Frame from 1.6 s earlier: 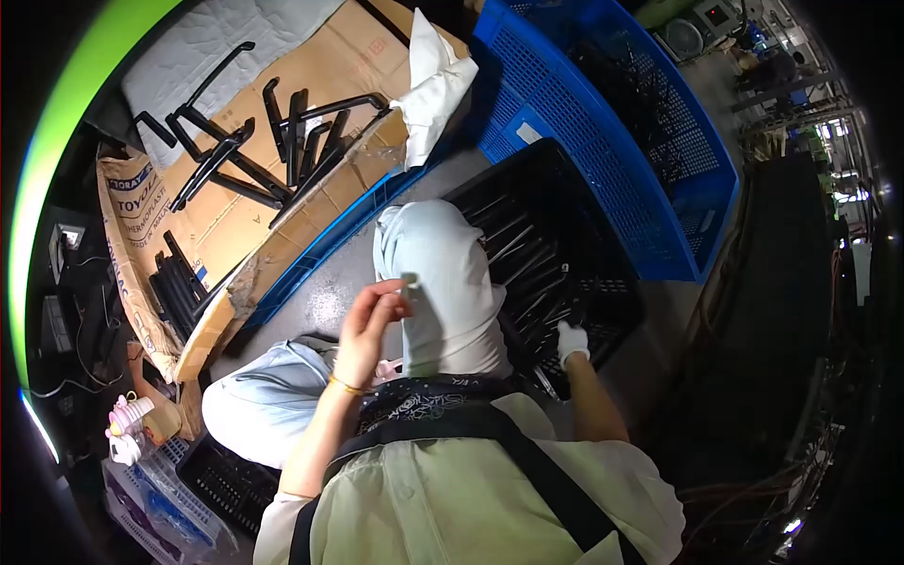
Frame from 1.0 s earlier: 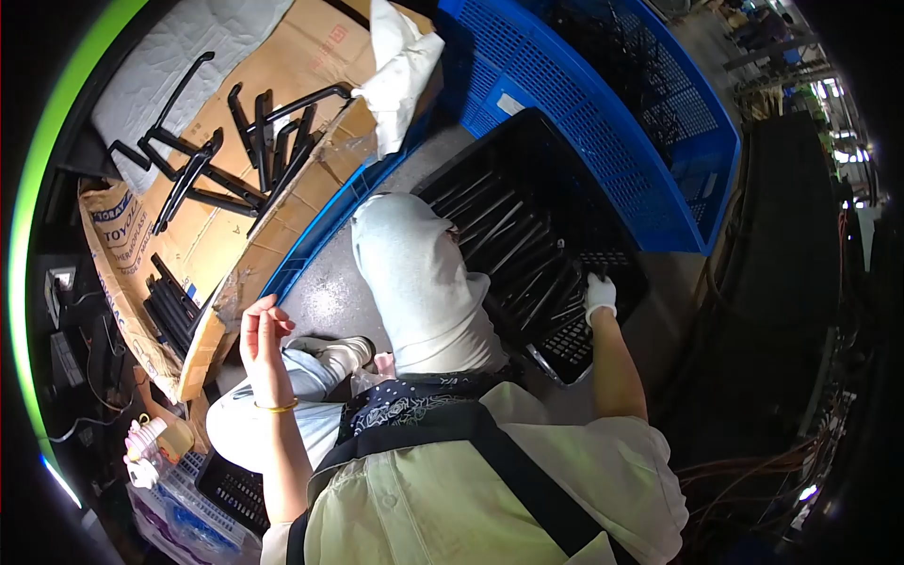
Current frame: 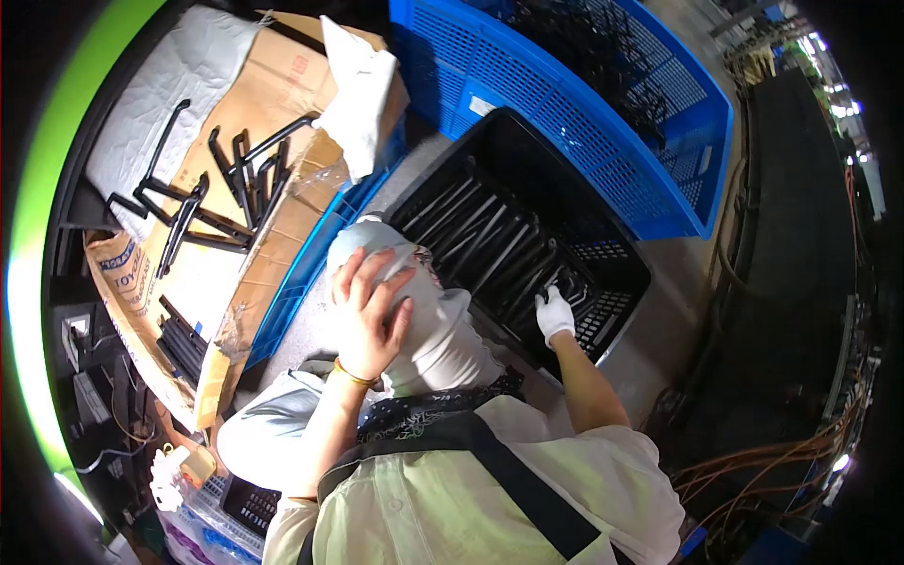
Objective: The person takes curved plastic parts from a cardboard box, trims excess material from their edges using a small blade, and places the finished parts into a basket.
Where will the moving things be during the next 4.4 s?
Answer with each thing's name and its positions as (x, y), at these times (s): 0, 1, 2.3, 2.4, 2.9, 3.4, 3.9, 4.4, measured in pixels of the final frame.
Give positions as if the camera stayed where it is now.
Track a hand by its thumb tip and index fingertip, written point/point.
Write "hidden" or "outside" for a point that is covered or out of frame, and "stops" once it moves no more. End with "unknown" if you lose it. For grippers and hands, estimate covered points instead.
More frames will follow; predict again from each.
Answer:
small trimming blade: hidden (210, 289) hidden hidden (282, 473) (285, 469) (274, 461) (276, 457)
curved black plastic part: (215, 243) (206, 241) (217, 412) (214, 420) (216, 433) (215, 430) (211, 436) (211, 428)
left hand: (402, 304)/(407, 277) (233, 235)/(239, 252) (237, 413)/(236, 392) (230, 423)/(227, 400) (220, 445)/(230, 409) (225, 447)/(233, 413) (222, 448)/(224, 417) (220, 442)/(220, 408)
right hand: (538, 296)/(547, 291) (219, 291)/(218, 288) (281, 417)/(288, 416) (285, 422)/(291, 425) (288, 475)/(290, 473) (296, 477)/(296, 475) (280, 476)/(282, 464) (284, 463)/(291, 462)

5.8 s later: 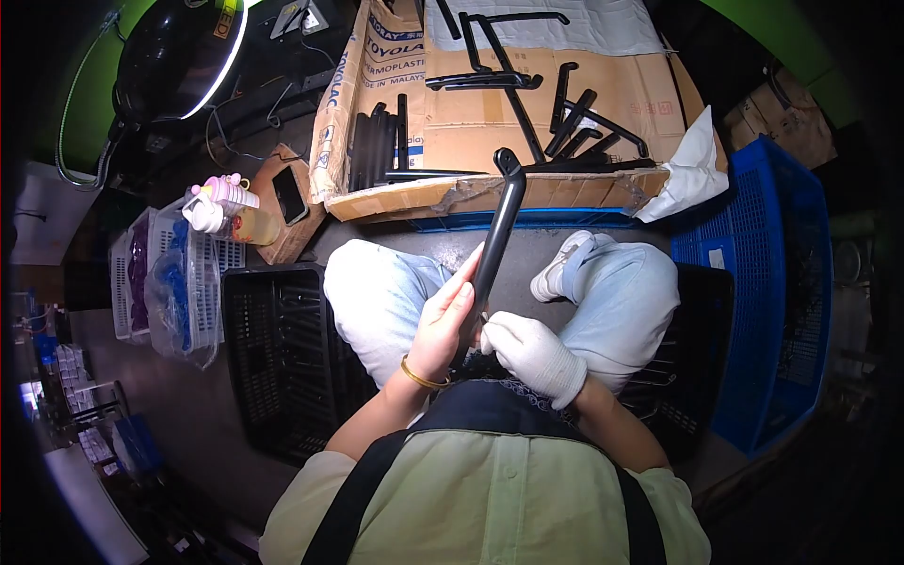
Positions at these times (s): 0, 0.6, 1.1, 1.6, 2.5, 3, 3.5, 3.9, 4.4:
small trimming blade: (483, 319) (566, 242) (514, 273) (502, 297) (511, 286) (488, 306) (480, 297) (473, 288) hidden
curved black plastic part: (493, 249) (495, 273) (481, 299) (484, 303) (472, 299) (472, 288) (468, 294) (448, 302) (445, 325)
left hand: (470, 287)/(479, 253) (481, 311)/(484, 273) (486, 298)/(497, 278) (492, 300)/(495, 287) (469, 300)/(482, 310) (479, 324)/(476, 318) (457, 344)/(462, 336) (445, 320)/(468, 312) (390, 229)/(420, 268)
right hand: (492, 334)/(489, 348) (547, 258)/(544, 250) (524, 280)/(505, 281) (507, 311)/(506, 309) (515, 301)/(511, 308) (494, 334)/(490, 342) (532, 289)/(528, 303) (453, 302)/(457, 302) (466, 384)/(489, 373)

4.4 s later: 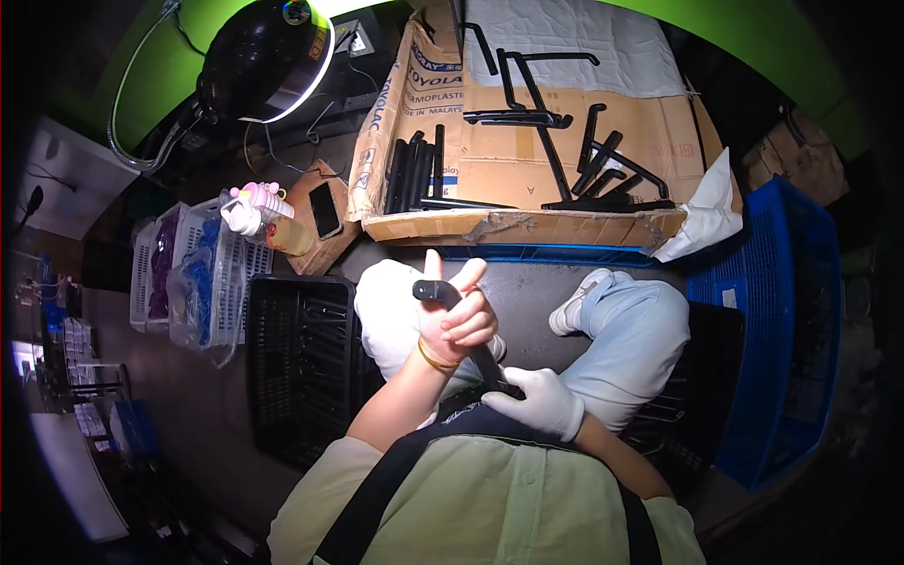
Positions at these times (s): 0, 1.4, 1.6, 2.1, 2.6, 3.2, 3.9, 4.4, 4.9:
small trimming blade: hidden hidden hidden (642, 222) (635, 230) (612, 252) (626, 238) (624, 235) (613, 231)
curved black plastic part: (554, 162) (554, 162) (554, 162) (550, 160) (543, 106) (537, 50) (507, 61) (505, 59) (571, 124)
curved black plastic part: (559, 55) (559, 55) (559, 55) (559, 55) (559, 55) (571, 55) (587, 108) (587, 108) hidden
curved black plastic part: (483, 48) (483, 48) (483, 48) (483, 48) (483, 48) (483, 48) (483, 48) (523, 47) hidden
left hand: (430, 251)/(456, 287) (530, 276)/(545, 285) (521, 245)/(535, 255) (561, 187)/(539, 177) (565, 154)/(550, 148) (535, 59)/(532, 58) (507, 63)/(503, 60) (502, 73)/(495, 62) (564, 134)/(562, 126)
right hand: (487, 399)/(508, 391) (644, 350)/(637, 368) (660, 357)/(652, 374) (640, 232)/(630, 230) (634, 240)/(624, 236) (613, 254)/(597, 256) (631, 249)/(625, 240) (627, 241)/(617, 239) (618, 238)/(608, 238)

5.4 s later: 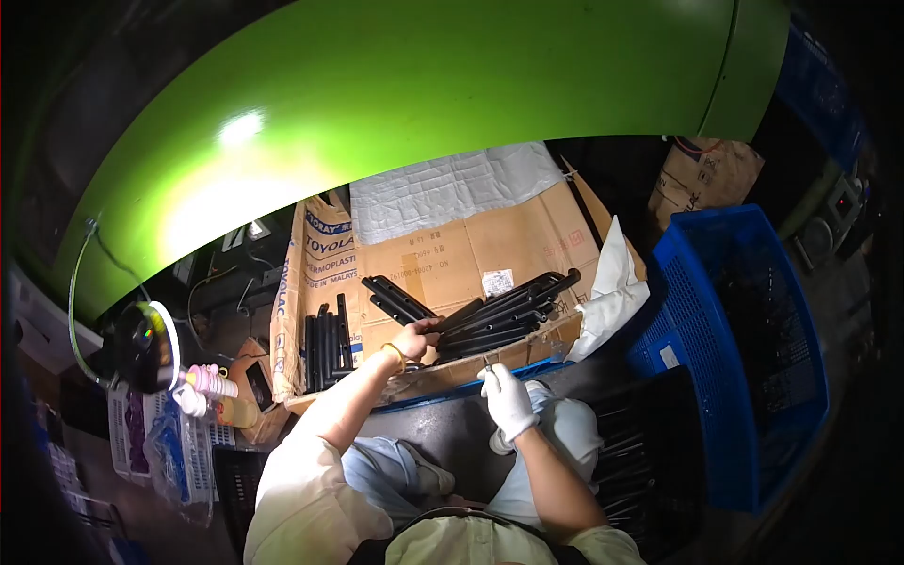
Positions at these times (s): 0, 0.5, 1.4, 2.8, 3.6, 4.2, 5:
small trimming blade: (487, 364) (479, 378) (394, 495) (405, 494) (398, 498) (409, 497) (398, 499)
curved black plastic part: (452, 319) (393, 405) (366, 434) (369, 435) (382, 444) (368, 439) (387, 442)
left hand: (437, 337)/(441, 323) (366, 434)/(387, 435) (357, 445)/(384, 425) (364, 448)/(387, 427) (369, 455)/(400, 436) (366, 450)/(385, 430) (374, 464)/(400, 448)
right hand: (489, 373)/(485, 377) (470, 382)/(464, 374) (400, 507)/(401, 506) (389, 501)/(402, 494) (404, 516)/(404, 514) (393, 505)/(408, 491) (403, 509)/(405, 507)

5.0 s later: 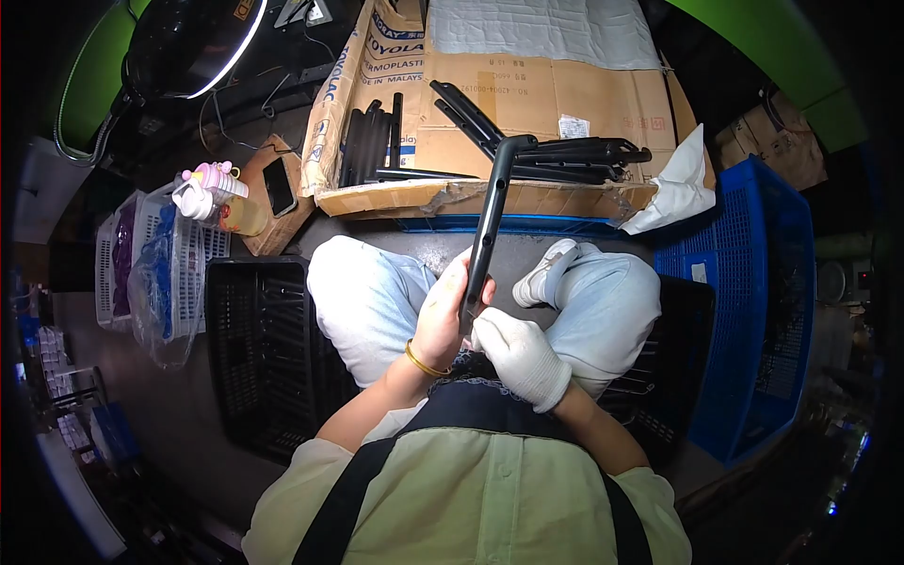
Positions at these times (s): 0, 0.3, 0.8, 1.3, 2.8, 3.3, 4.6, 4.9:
small trimming blade: (473, 319) (472, 317) (477, 313) (474, 316) (492, 310) (507, 288) (474, 296) (521, 285)
curved black plastic part: (486, 237) (489, 234) (487, 231) (487, 240) (471, 314) (436, 351) (452, 277) (443, 277)
left hand: (462, 266)/(488, 253) (463, 268)/(488, 256) (463, 272)/(483, 254) (464, 269)/(487, 254) (484, 306)/(486, 308) (477, 293)/(482, 293) (469, 313)/(458, 304) (430, 320)/(435, 310)
right hand: (479, 335)/(478, 333) (479, 340)/(474, 331) (479, 335)/(475, 328) (475, 336)/(475, 338) (501, 319)/(497, 326) (487, 298)/(481, 277) (475, 325)/(474, 345) (509, 296)/(507, 315)

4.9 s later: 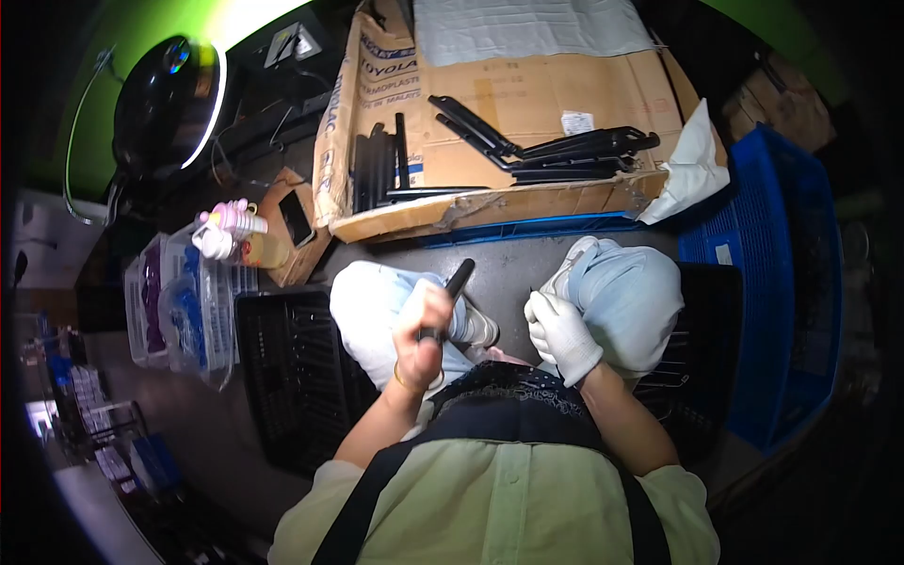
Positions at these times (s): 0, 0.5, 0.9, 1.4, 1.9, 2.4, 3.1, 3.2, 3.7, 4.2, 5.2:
small trimming blade: (533, 294) (489, 289) hidden hidden hidden hidden hidden hidden (488, 308) (477, 309) (499, 326)
curved black plastic part: (449, 297) (433, 319) (453, 338) (664, 341) hidden hidden hidden hidden hidden hidden hidden
curved black plastic part: (473, 129) (473, 129) (473, 129) (473, 129) (473, 129) (474, 128) (467, 157) (459, 129) (469, 227) (479, 247) (460, 247)
curved black plastic part: (472, 143) (472, 143) (472, 143) (472, 143) (472, 143) (482, 130) (437, 154) (424, 161) stops
left hand: (437, 340)/(446, 329) (414, 322)/(443, 319) (401, 252)/(429, 285) (497, 287)/(518, 292) (523, 238)/(528, 239) (474, 145)/(482, 124) (439, 162)/(440, 153) (438, 155)/(433, 147) (448, 232)/(486, 222) (449, 271)/(480, 251) (447, 271)/(473, 257)
right hand: (522, 306)/(521, 325) (470, 312)/(471, 308) (474, 393)/(504, 383) (687, 311)/(672, 318) (643, 318)/(649, 311) (664, 343)/(660, 341) (698, 323)/(690, 320) (721, 311)/(713, 303) (497, 321)/(492, 325) (477, 349)/(482, 333) (473, 334)/(490, 322)

